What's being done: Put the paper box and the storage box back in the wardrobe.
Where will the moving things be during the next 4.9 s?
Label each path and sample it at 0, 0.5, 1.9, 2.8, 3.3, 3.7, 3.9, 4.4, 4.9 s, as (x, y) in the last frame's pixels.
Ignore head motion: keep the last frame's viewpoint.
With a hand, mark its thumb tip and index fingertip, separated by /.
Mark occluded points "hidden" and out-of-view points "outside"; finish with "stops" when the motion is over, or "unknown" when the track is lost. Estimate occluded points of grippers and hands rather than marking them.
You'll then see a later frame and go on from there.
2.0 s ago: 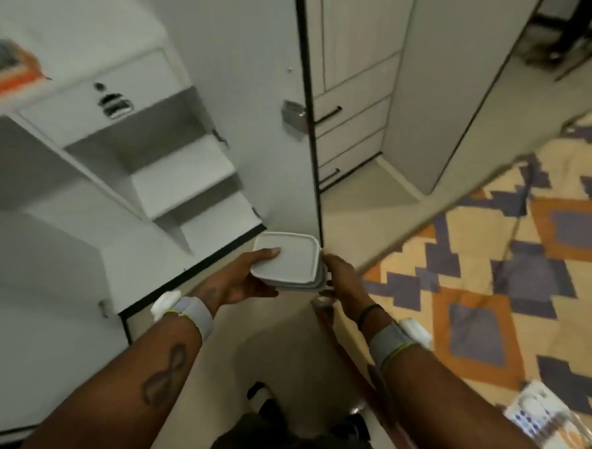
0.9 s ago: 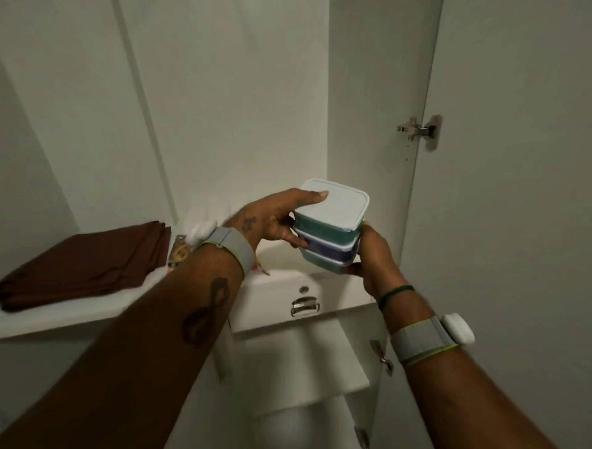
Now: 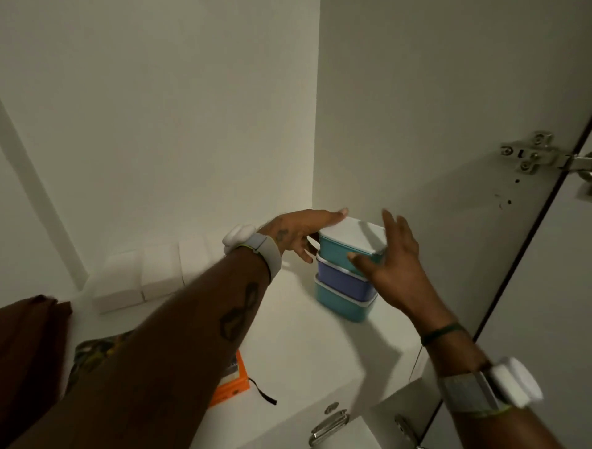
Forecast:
teal container with white lid: (352, 243) (320, 206) (313, 222) (318, 219) (316, 220) (308, 223) stops
purple container with white lid: (346, 278) (346, 278) (323, 250) (328, 248) (326, 244) (328, 240) (333, 245) stops
teal container with white lid: (343, 303) (343, 303) (343, 303) (343, 303) (343, 303) (343, 303) (313, 285) (365, 273) (365, 266)
left hand: (349, 210)/(337, 235) (293, 250)/(283, 257) (291, 256)/(283, 264) (317, 218)/(302, 214) (318, 219)/(304, 215) (294, 227)/(290, 233) (295, 260)/(291, 265) (326, 284)/(324, 269) (327, 284)/(324, 268)
right hand: (354, 256)/(386, 212) (315, 207)/(334, 192) (319, 249)/(335, 236) (332, 265)/(332, 248) (334, 263)/(330, 236) (333, 257)/(336, 228) (301, 307)/(300, 283) (367, 292)/(356, 273) (367, 295)/(357, 271)

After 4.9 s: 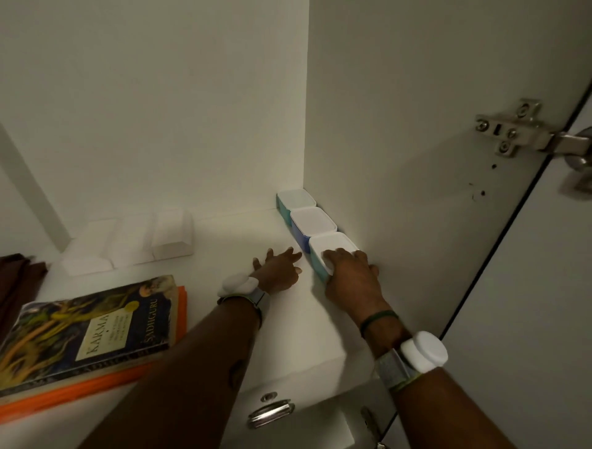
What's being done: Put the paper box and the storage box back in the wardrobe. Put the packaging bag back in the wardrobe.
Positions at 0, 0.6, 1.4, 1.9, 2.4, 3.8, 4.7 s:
rolled white packaging bag with red edge: hidden hidden hidden hidden hidden outside (254, 288)
left hand: (297, 269)/(300, 251) (308, 346)/(297, 316) outside unknown
right hand: (331, 284)/(326, 258) (339, 396)/(345, 353) unknown

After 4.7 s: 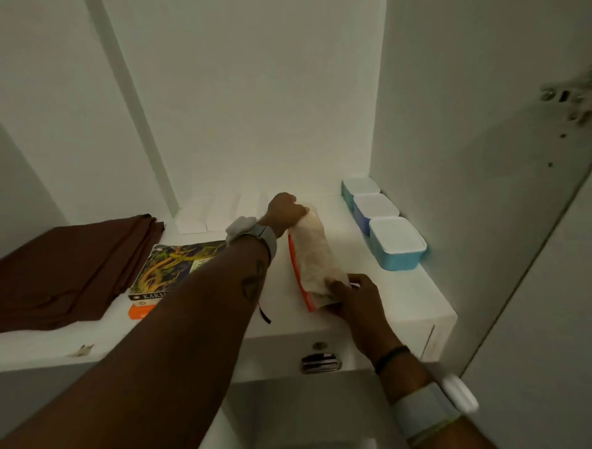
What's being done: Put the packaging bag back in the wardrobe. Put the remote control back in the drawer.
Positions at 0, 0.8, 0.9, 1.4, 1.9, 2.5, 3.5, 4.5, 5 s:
rolled white packaging bag with red edge: (314, 257) (307, 240) (306, 239) (307, 256) stops
white drawer with metal handle: (321, 357) (321, 357) (321, 357) (321, 357) (321, 357) (321, 357) (325, 377) outside outside
left hand: (309, 211)/(292, 202) (307, 258)/(299, 242) (304, 259)/(295, 245) (297, 383)/(288, 339) outside (261, 373)/(265, 339) (269, 414)/(259, 371) outside outside
right hand: (326, 279)/(337, 277) (318, 272)/(321, 253) (319, 272)/(324, 252) (350, 412)/(362, 383) outside (314, 428)/(314, 391) (330, 428)/(317, 409) outside outside

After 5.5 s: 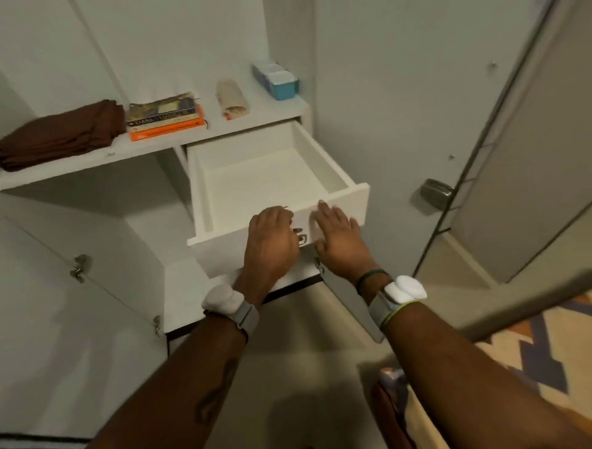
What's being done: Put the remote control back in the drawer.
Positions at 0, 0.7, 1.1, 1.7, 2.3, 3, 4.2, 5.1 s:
white remote-like booklet with blue dots: hidden outside outside outside outside (363, 338) (274, 211) (275, 215)
small round white case: hidden outside outside outside outside (433, 355) hidden (263, 196)
left hand: (286, 232)/(288, 221) outside outside outside outside (330, 328)/(329, 325) (254, 222)/(240, 214) (222, 187)/(219, 187)
right hand: (320, 241)/(318, 216) outside outside outside outside (409, 346)/(417, 363) (296, 190)/(297, 190) (265, 205)/(257, 193)

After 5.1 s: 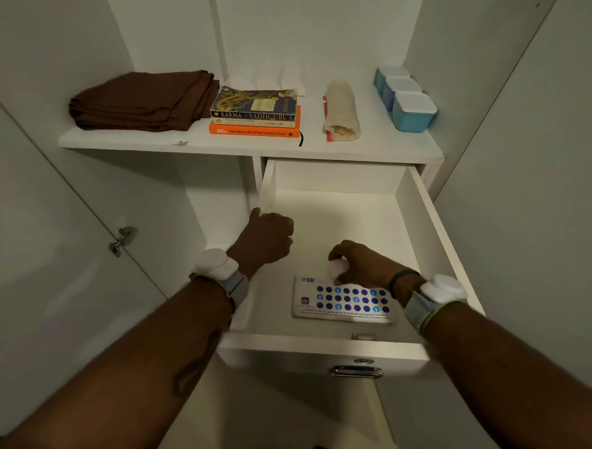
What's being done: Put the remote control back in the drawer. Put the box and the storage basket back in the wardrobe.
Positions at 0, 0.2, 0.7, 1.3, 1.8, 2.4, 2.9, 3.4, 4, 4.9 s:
white drawer with metal handle: (359, 366) (359, 366) (359, 366) (359, 366) (359, 367) (348, 266) (343, 211) (340, 185) (340, 179) (335, 180)
left hand: (290, 237)/(287, 233) (290, 244)/(286, 243) (287, 243)/(284, 244) (297, 254)/(294, 248) (303, 356)/(286, 325) (304, 250)/(284, 228) (307, 193)/(289, 169) (302, 173)/(288, 148) (303, 166)/(286, 151) unknown
right hand: (336, 281)/(331, 257) (334, 280)/(330, 256) (335, 283)/(331, 258) (372, 270)/(377, 253) (408, 360)/(412, 322) (386, 258)/(390, 228) (374, 200)/(379, 176) (371, 174)/(379, 151) (373, 164)/(377, 157) (390, 410)/(387, 402)

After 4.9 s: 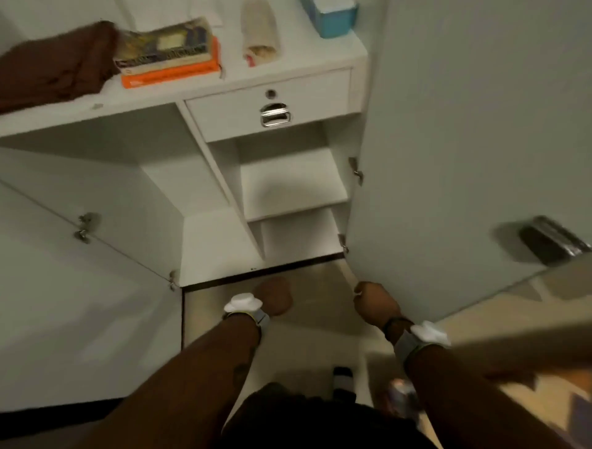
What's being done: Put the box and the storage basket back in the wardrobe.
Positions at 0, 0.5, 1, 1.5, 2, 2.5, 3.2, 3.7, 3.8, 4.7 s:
clear box of socks with white and orange label: hidden outside outside outside outside outside outside (262, 394) (253, 342) (281, 192)
small red and white cardboard box: hidden outside outside outside outside outside outside (357, 392) (336, 336) (315, 191)
right hand: (359, 297)/(358, 294) outside outside outside outside outside outside (341, 411)/(377, 368) (319, 359)/(348, 318) (310, 198)/(326, 174)

